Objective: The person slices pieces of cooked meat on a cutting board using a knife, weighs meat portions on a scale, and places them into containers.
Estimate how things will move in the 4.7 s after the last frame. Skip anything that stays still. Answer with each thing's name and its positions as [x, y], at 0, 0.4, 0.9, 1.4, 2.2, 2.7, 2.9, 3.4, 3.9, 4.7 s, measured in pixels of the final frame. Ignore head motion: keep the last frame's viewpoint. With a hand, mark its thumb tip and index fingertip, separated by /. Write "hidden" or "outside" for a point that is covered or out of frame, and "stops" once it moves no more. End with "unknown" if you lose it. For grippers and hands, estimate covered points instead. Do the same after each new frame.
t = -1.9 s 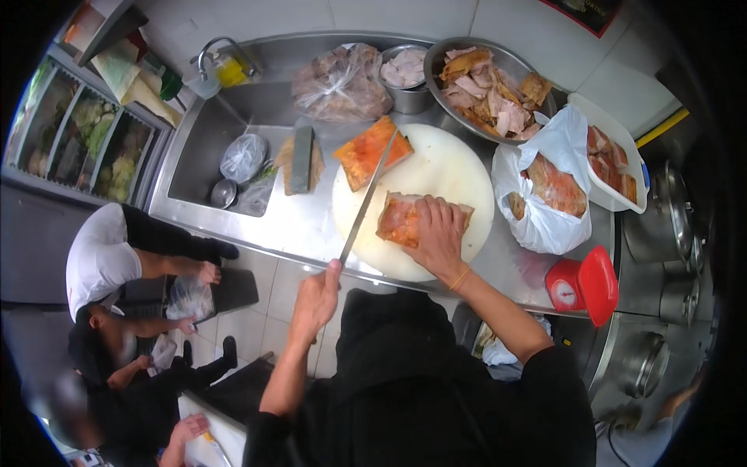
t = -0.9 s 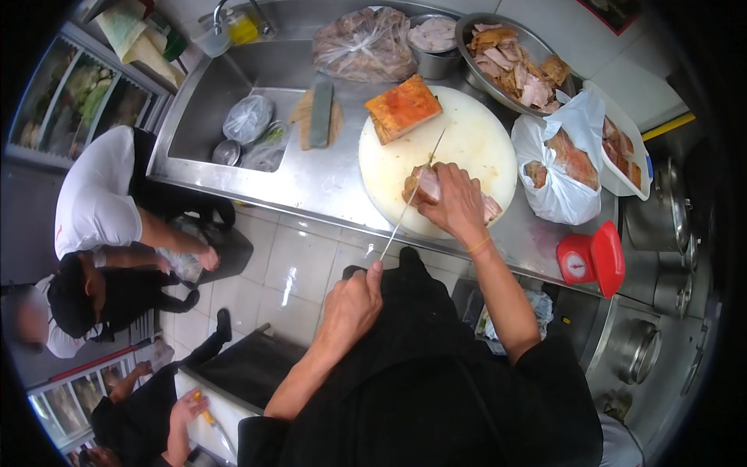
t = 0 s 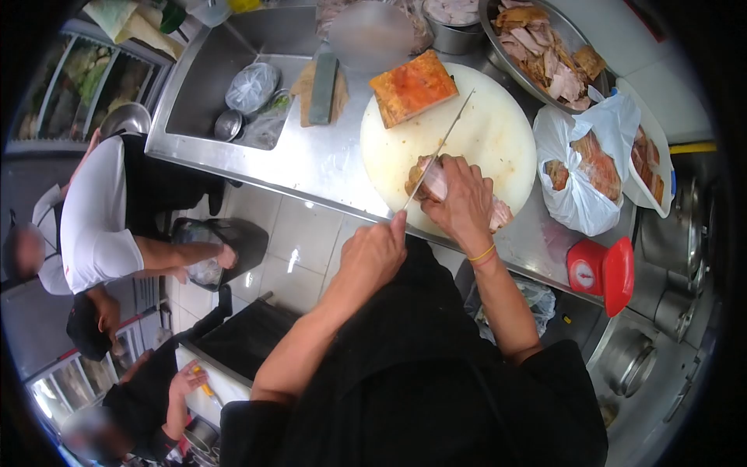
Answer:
long kitchen knife: [433, 161] [424, 171] [423, 171] [416, 176] [369, 179] [375, 180] [384, 191] [360, 206] [337, 208] [372, 205]
roast pork slab: [455, 193] [452, 194] [453, 195] [454, 182] [491, 161] [491, 161] [491, 161] [445, 173] [413, 169] [451, 175]
browned meat trimming: hidden hidden hidden hidden [392, 144] [572, 37] hidden hidden hidden hidden
left hand: [401, 213]/[387, 248] [393, 232]/[380, 257] [393, 223]/[377, 251] [383, 218]/[367, 249] [343, 250]/[353, 275] [346, 246]/[351, 274] [351, 258]/[351, 285] [332, 266]/[335, 293] [318, 275]/[330, 295] [340, 268]/[342, 286]
right hand: [433, 200]/[443, 162] [430, 199]/[441, 165] [430, 199]/[440, 164] [432, 186]/[450, 156] [405, 157]/[392, 149] [565, 45]/[577, 26] [516, 129]/[522, 106] [442, 224]/[450, 217] [429, 189]/[403, 146] [450, 194]/[461, 151]

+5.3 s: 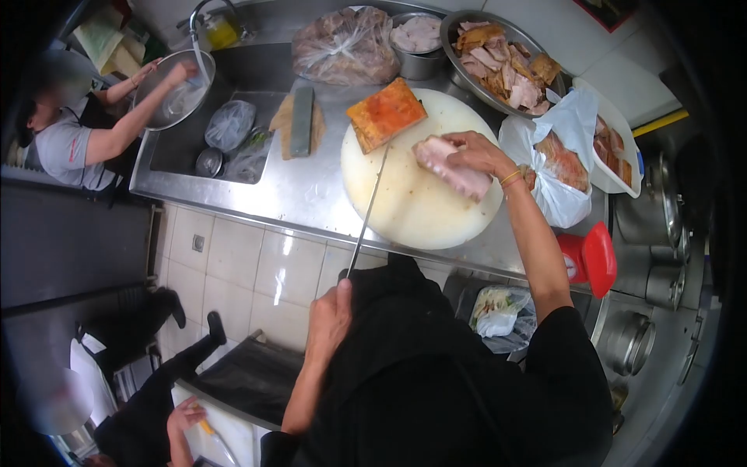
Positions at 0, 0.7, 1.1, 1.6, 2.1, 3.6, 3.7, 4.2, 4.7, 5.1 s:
long kitchen knife: [365, 222] [403, 194] [412, 185] [406, 205] [414, 170] [372, 226] [360, 240] [325, 210] [345, 219] [379, 220]
roast pork slab: [453, 167] [430, 178] [429, 177] [428, 177] [426, 178] [443, 206] [444, 204] [461, 205] [461, 205] [443, 199]
thin strip of meat: hidden hidden hidden hidden hidden [384, 162] [384, 162] [371, 169] [507, 61] hidden
left hand: [344, 279]/[346, 299] [379, 261]/[372, 289] [391, 249]/[383, 280] [385, 270]/[378, 300] [398, 221]/[390, 255] [345, 290]/[342, 311] [338, 294]/[339, 311] [318, 295]/[331, 318] [332, 289]/[338, 315] [356, 286]/[359, 310]
right hand: [450, 165]/[440, 143] [427, 191]/[431, 155] [424, 188]/[431, 158] [426, 189]/[427, 157] [425, 189]/[425, 160] [419, 226]/[421, 203] [417, 223]/[421, 201] [381, 185]/[365, 171] [491, 100]/[511, 57] [452, 225]/[460, 180]

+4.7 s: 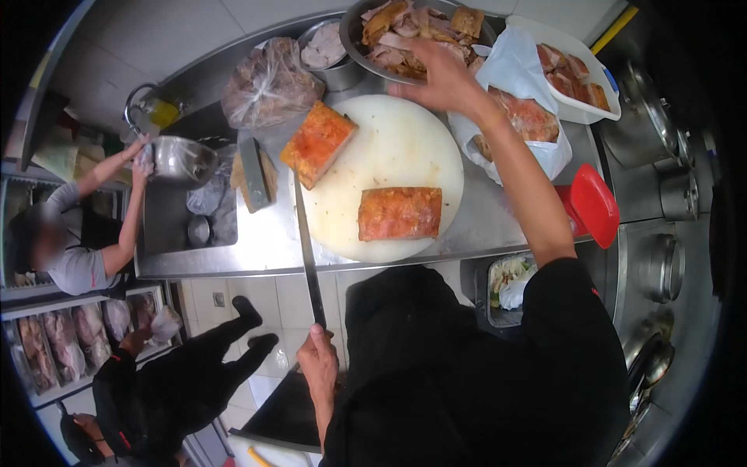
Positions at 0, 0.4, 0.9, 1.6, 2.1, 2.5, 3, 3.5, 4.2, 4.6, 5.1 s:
long kitchen knife: [308, 257] [337, 249] [369, 229] [369, 230] [371, 230] [371, 230] [378, 203] [381, 216] stops
roast pork slab: [399, 214] [388, 210] [371, 205] [370, 206] [372, 205] [371, 205] [374, 223] [379, 231] stops
left hand: [313, 325]/[330, 343] [329, 319]/[345, 336] [357, 300]/[359, 324] [356, 299]/[358, 321] [358, 297]/[359, 318] [359, 296]/[360, 317] [365, 265]/[367, 287] [367, 270]/[364, 295] [368, 260]/[369, 287] [366, 266]/[366, 296] [371, 270]/[368, 297]
right hand: [397, 91]/[401, 35] [410, 230]/[402, 183] [406, 188]/[396, 174] [390, 233]/[380, 213] [388, 229]/[382, 211] [386, 230]/[381, 211] [386, 227]/[386, 215] [344, 138]/[351, 109] [342, 142]/[352, 107] unknown

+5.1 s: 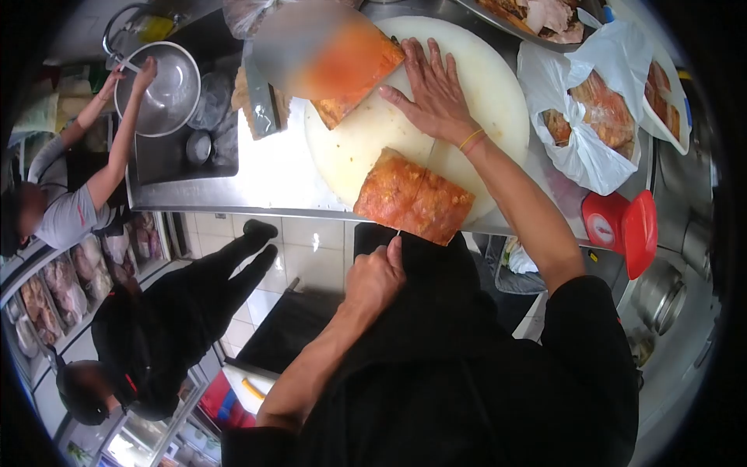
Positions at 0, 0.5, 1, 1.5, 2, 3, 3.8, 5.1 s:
long kitchen knife: [423, 175] [417, 192] [406, 215] [390, 169] [391, 164] [393, 170] [366, 226] [432, 211]
roast pork slab: [414, 196] [414, 196] [413, 191] [436, 191] [450, 172] [638, 224] [646, 228] [452, 174]
left hand: [396, 242]/[386, 267] [396, 242]/[386, 268] [376, 276]/[367, 295] [359, 235]/[350, 252] [360, 238]/[353, 258] [359, 238]/[350, 264] [337, 303]/[343, 305] [398, 295]/[391, 312]
right hand: [381, 96]/[408, 43] [392, 139]/[417, 73] [394, 227]/[411, 158] [455, 218]/[445, 177] [457, 211]/[462, 162] [629, 242]/[654, 220] [650, 234]/[665, 219] [452, 171]/[465, 147]

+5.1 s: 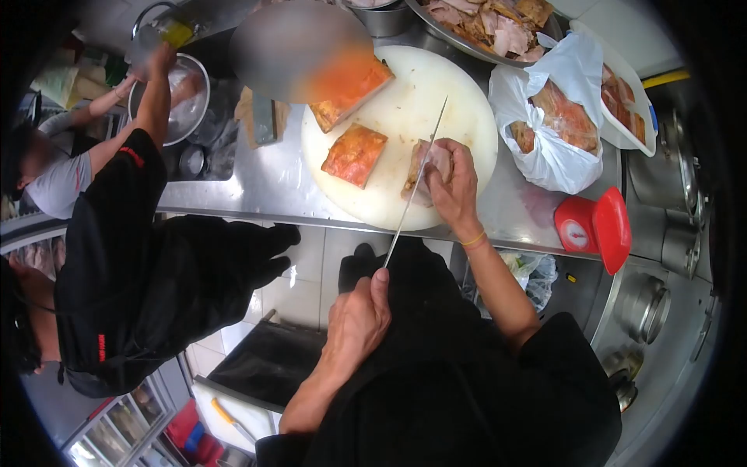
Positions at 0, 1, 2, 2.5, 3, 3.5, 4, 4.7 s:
long kitchen knife: [412, 194] [432, 150] [422, 167] [424, 161] [417, 168] [396, 210] [397, 195] [349, 189]
pale slice of meat: hidden hidden hidden hidden hidden [400, 168] outside hidden
left hand: [382, 271]/[373, 297] [406, 217]/[399, 243] [399, 240]/[387, 262] [403, 223]/[393, 247] [397, 227]/[389, 254] [371, 263]/[364, 284] [365, 256]/[359, 283] [322, 266]/[331, 295]
right hand: [429, 166]/[440, 145] [429, 165]/[440, 148] [427, 165]/[437, 148] [429, 167]/[437, 149] [429, 167]/[436, 146] [417, 163]/[406, 154] outside [444, 186]/[445, 158]

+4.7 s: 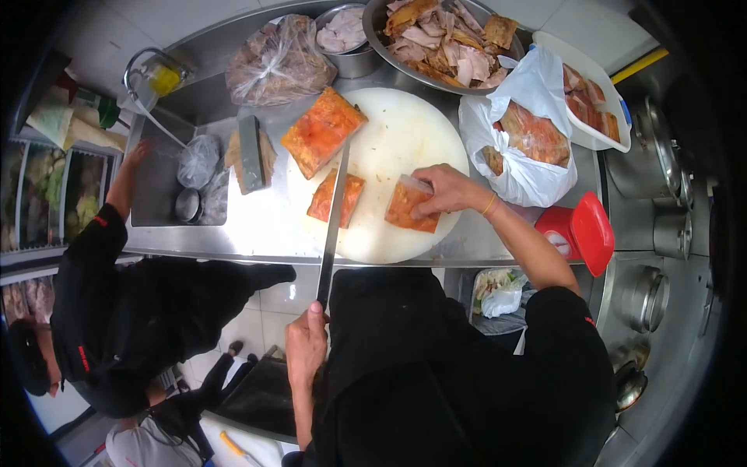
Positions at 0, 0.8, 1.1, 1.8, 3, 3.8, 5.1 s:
long kitchen knife: [333, 231] [335, 243] [342, 252] [336, 280] [389, 179] [307, 225] [309, 207]
roast pork slab: [414, 204] [592, 216] [594, 229] [591, 232] [623, 128] hidden [616, 127]
left hand: [314, 302]/[325, 327] [306, 306]/[313, 329] [309, 315]/[315, 336] [307, 334]/[313, 351] [383, 246]/[386, 274] [323, 300]/[349, 316] [321, 290]/[341, 307]
right hand: [420, 220]/[419, 192] [574, 224]/[597, 211] [587, 231]/[608, 231] [598, 236]/[618, 239] [618, 124]/[627, 120] [526, 61]/[532, 30] [577, 111]/[596, 109]

